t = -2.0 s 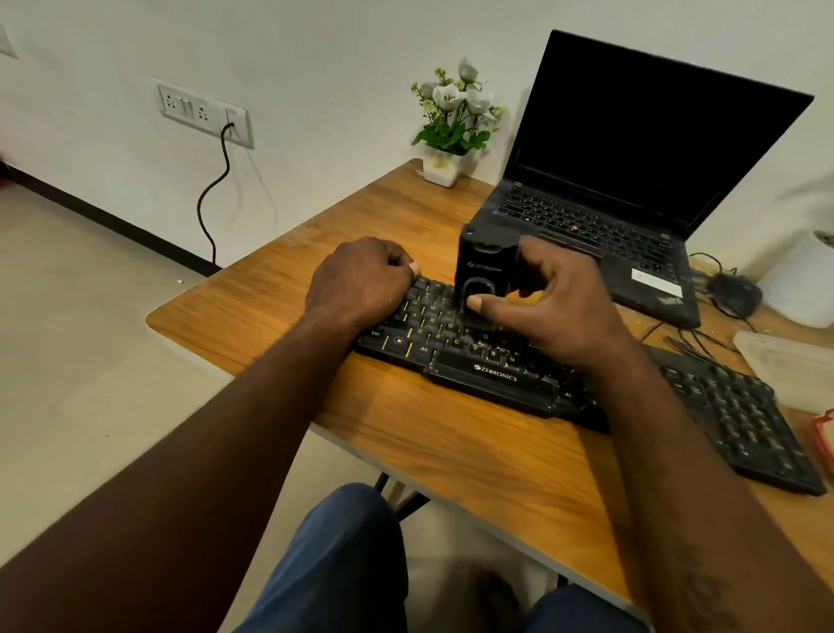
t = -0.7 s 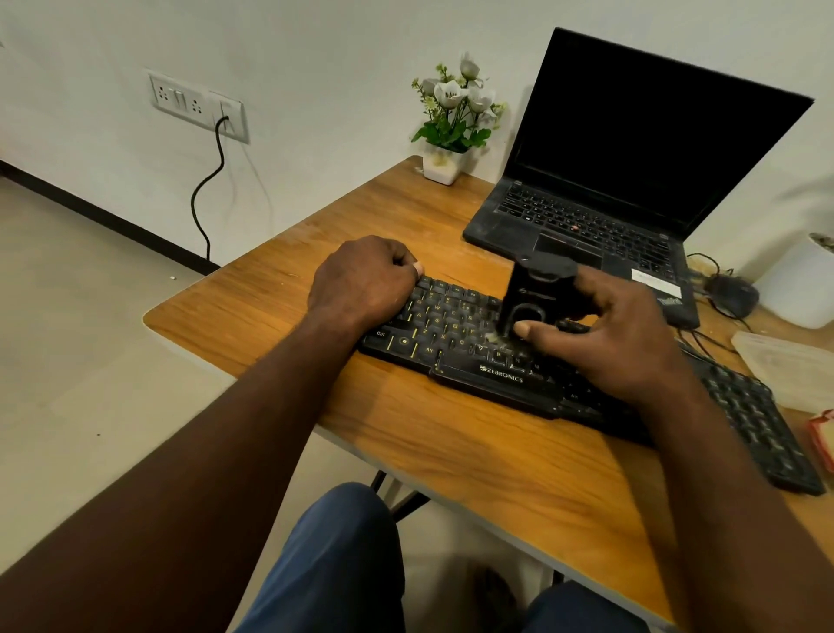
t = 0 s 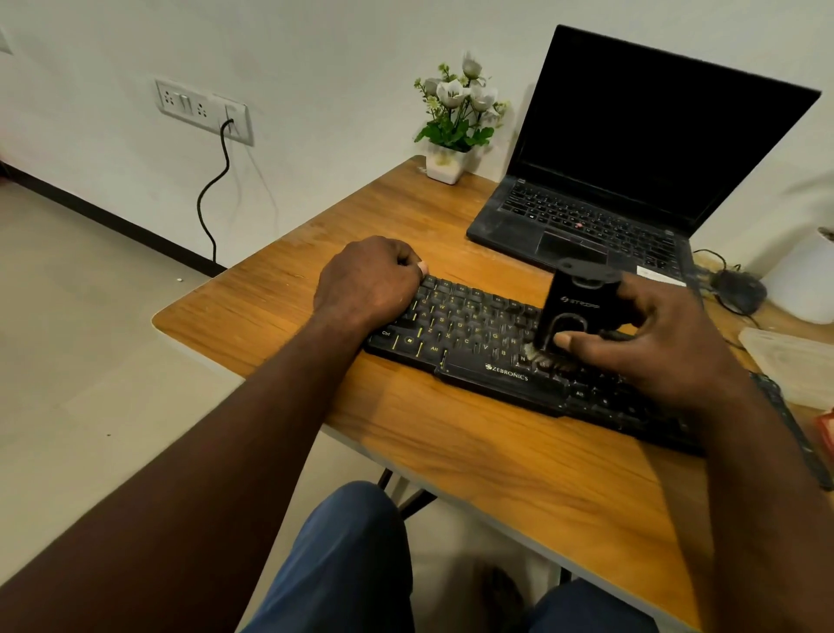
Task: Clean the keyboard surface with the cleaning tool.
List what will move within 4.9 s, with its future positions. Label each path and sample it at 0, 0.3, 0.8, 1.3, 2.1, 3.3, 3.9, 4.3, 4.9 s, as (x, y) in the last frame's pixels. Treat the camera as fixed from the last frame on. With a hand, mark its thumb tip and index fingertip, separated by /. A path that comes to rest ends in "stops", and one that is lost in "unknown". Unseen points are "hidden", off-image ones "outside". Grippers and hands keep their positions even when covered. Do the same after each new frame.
black keyboard cleaning brush: (576, 311) (474, 308) (524, 298) (541, 302) (523, 303) (513, 293) (527, 269) (530, 297) (549, 266)
left hand: (422, 257)/(418, 269) (419, 255)/(417, 269) (422, 254)/(417, 268) (422, 256)/(418, 270) (449, 291)/(446, 285) (462, 319)/(466, 298) (462, 319)/(467, 300) (463, 320)/(467, 301) (463, 325)/(478, 315)
right hand: (560, 349)/(574, 289) (467, 333)/(474, 273) (512, 336)/(519, 288) (530, 330)/(543, 291) (516, 335)/(519, 284) (502, 319)/(514, 281) (515, 293)/(534, 258) (526, 320)/(534, 276) (546, 289)/(557, 250)

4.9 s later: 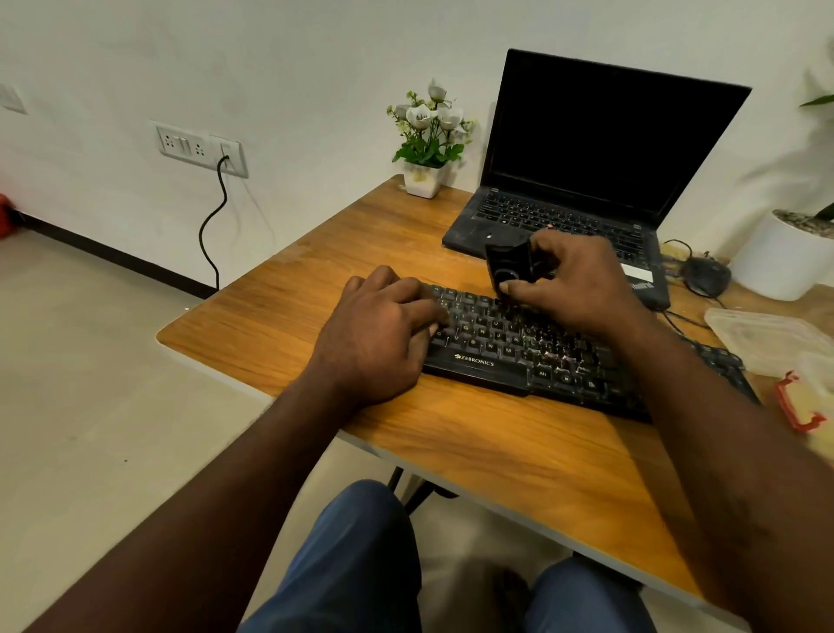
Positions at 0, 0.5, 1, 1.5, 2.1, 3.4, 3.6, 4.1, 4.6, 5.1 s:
black keyboard cleaning brush: (509, 264) (505, 269) (480, 271) (471, 266) (521, 256) (526, 288) (515, 279) (536, 273) (511, 286) (512, 297)
left hand: (432, 322)/(448, 312) (484, 350)/(457, 315) (487, 358)/(449, 309) (488, 354)/(428, 287) (489, 350)/(423, 280) (518, 359)/(470, 303) stops
right hand: (508, 284)/(516, 249) (498, 297)/(503, 255) (475, 289)/(483, 253) (466, 288)/(478, 256) (511, 273)/(530, 241) (522, 312)/(523, 274) (514, 305)/(519, 274) (529, 295)/(539, 261) (511, 312)/(514, 283) (511, 320)/(507, 287)

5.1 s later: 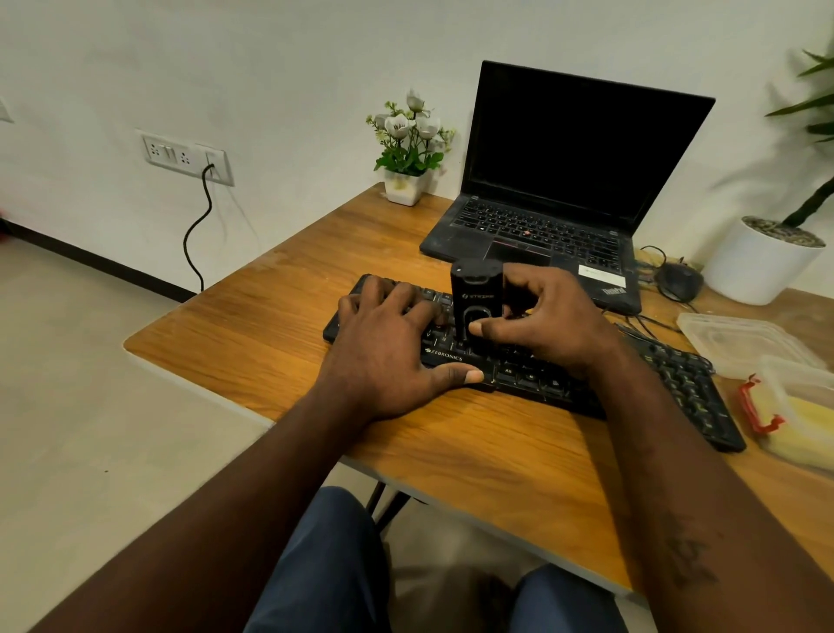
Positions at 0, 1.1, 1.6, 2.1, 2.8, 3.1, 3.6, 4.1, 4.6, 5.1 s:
black keyboard cleaning brush: (478, 303) (517, 266) (505, 267) (530, 269) (512, 269) (506, 283) (501, 286) (535, 285) (513, 290) (531, 302)
left hand: (481, 363)/(437, 309) (495, 373)/(452, 315) stops
right hand: (477, 326)/(473, 293) (505, 284)/(526, 251) (493, 286)/(509, 252) (520, 290)/(541, 248) (505, 287)/(525, 252) (503, 308)/(512, 259) (496, 314)/(501, 276) (530, 314)/(536, 269) (509, 317)/(513, 279) (520, 331)/(521, 294)

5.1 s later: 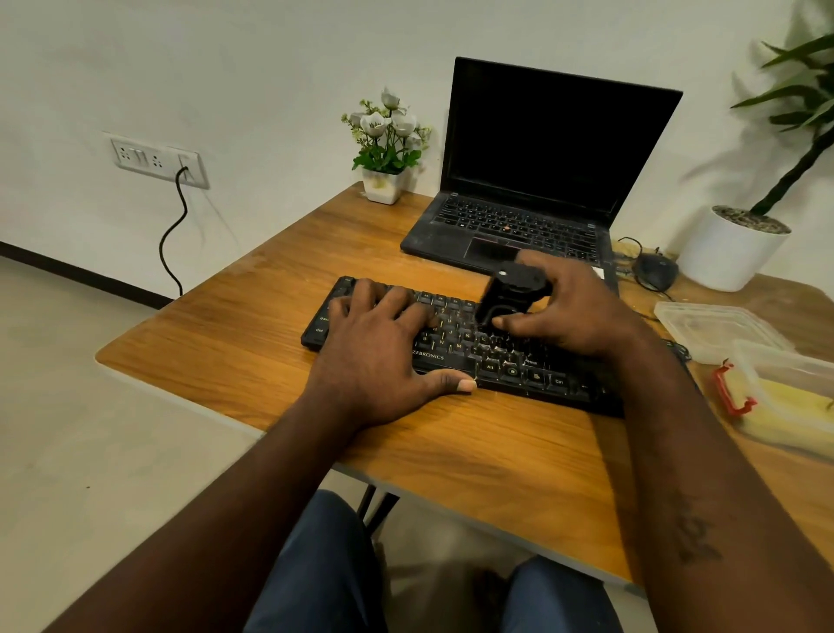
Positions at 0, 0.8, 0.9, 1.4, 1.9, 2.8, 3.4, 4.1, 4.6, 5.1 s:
black keyboard cleaning brush: (511, 296) (538, 290) (503, 290) (491, 293) (478, 301) (463, 301) (520, 329) (532, 344) (441, 328) (518, 338)
right hand: (501, 325)/(500, 288) (527, 322)/(524, 281) (494, 321)/(497, 285) (486, 324)/(481, 277) (484, 332)/(477, 298) (464, 327)/(454, 283) (511, 363)/(512, 325) (516, 368)/(525, 335) (435, 347)/(446, 320) (499, 364)/(510, 331)

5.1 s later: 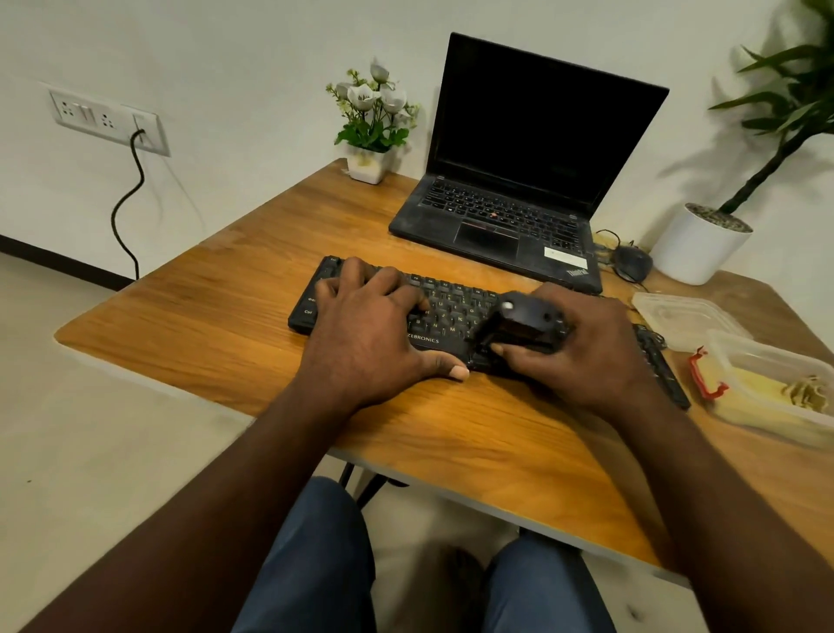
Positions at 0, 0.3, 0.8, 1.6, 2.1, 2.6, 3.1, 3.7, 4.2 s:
black keyboard cleaning brush: (519, 324) (442, 310) (593, 326) (507, 291) (498, 286) (494, 296) (503, 279) (499, 301) (548, 319)
left hand: (475, 365)/(427, 296) (458, 349)/(414, 266) (489, 366)/(442, 287) (494, 362)/(453, 298) (494, 360)/(453, 297) (493, 360)/(451, 297) (495, 362)/(448, 305) stops
right hand: (500, 349)/(511, 316) (430, 332)/(440, 303) (573, 356)/(583, 313) (500, 318)/(498, 282) (492, 314)/(494, 275) (494, 318)/(497, 283) (499, 305)/(509, 271) (495, 323)/(502, 292) (533, 355)/(534, 309)

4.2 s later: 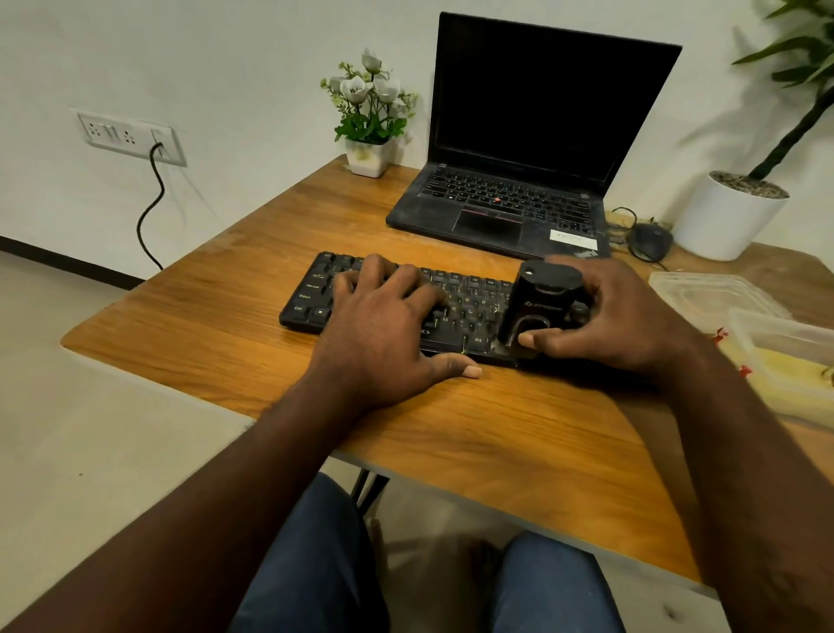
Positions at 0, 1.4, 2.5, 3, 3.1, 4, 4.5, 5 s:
black keyboard cleaning brush: (538, 305) (502, 273) (510, 297) (489, 298) (514, 291) (527, 285) (554, 245) (510, 274)
left hand: (483, 359)/(442, 295) (493, 352)/(437, 298) (489, 352)/(437, 299) (488, 351)/(437, 297) (488, 352)/(438, 301) (487, 349)/(438, 299) (504, 358)/(462, 301) (511, 356)/(467, 299)
right hand: (525, 344)/(523, 296) (494, 303)/(501, 265) (502, 325)/(506, 292) (481, 328)/(487, 296) (501, 324)/(504, 285) (520, 316)/(519, 276) (538, 269)/(556, 238) (501, 304)/(507, 260)

